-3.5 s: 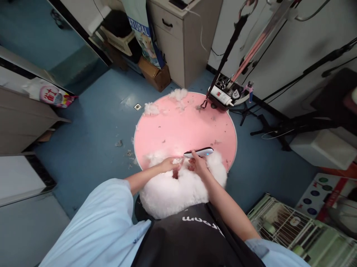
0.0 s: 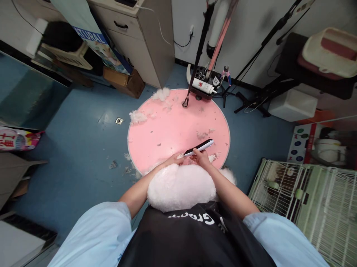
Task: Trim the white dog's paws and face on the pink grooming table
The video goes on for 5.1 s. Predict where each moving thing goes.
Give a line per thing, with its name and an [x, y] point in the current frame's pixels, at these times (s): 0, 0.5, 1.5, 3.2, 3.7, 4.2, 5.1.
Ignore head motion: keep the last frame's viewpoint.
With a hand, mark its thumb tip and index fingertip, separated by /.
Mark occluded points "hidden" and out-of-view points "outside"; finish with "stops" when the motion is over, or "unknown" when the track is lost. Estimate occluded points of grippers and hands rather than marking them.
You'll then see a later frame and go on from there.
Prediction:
left hand: [185, 162]/[189, 158] [183, 164]/[184, 159] [184, 155]/[181, 155] [182, 160]/[181, 158] stops
right hand: [192, 148]/[195, 150] [188, 155]/[191, 152] [193, 151]/[194, 150] [187, 157]/[187, 151] [194, 149]/[193, 147] [191, 150]/[189, 149] [190, 149]/[194, 152]

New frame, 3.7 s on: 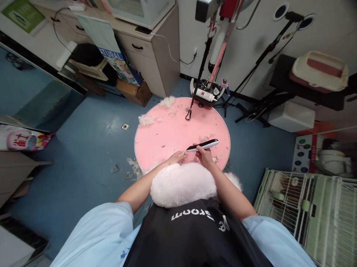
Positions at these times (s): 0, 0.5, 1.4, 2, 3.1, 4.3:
white and black electric pet clipper: [202, 146] [200, 147] [200, 146] [199, 146] [200, 147] [183, 146]
right hand: [196, 146]/[196, 145] [194, 147]/[192, 147] [193, 147]/[197, 150] [194, 144]/[197, 148] [193, 148]/[194, 149] [181, 153]/[184, 148]

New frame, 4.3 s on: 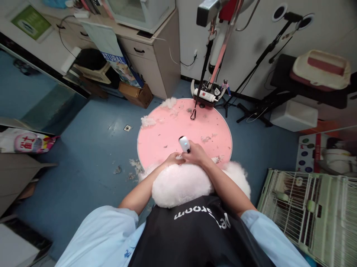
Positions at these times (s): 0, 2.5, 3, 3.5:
white and black electric pet clipper: [185, 145] [191, 186] [185, 202] [182, 215]
fluffy white dog: [183, 185] [182, 159] [179, 161] [174, 170]
left hand: [186, 157]/[183, 158] [181, 155]/[180, 162] [161, 187]/[162, 186] [183, 186]/[183, 193]
right hand: [184, 153]/[186, 148] [187, 192]/[187, 186] [182, 207]/[180, 200] [176, 217]/[178, 210]

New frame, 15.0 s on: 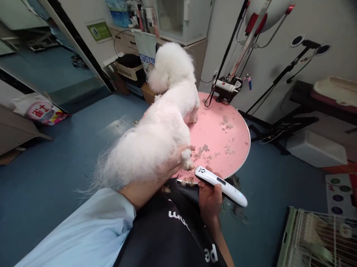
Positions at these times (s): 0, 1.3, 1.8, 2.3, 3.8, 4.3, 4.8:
white and black electric pet clipper: [221, 185] [210, 195] [205, 215] [207, 212] [215, 186] [223, 190] [213, 182]
fluffy white dog: [166, 115] [168, 117] [170, 117] [172, 117] [180, 115] stops
left hand: [193, 147]/[192, 148] [183, 150]/[182, 156] unknown
right hand: [218, 184]/[213, 173] [205, 193]/[206, 183] [193, 214]/[205, 202] [190, 208]/[205, 196] [207, 185]/[207, 179] [215, 185]/[213, 178] [207, 180]/[206, 175]

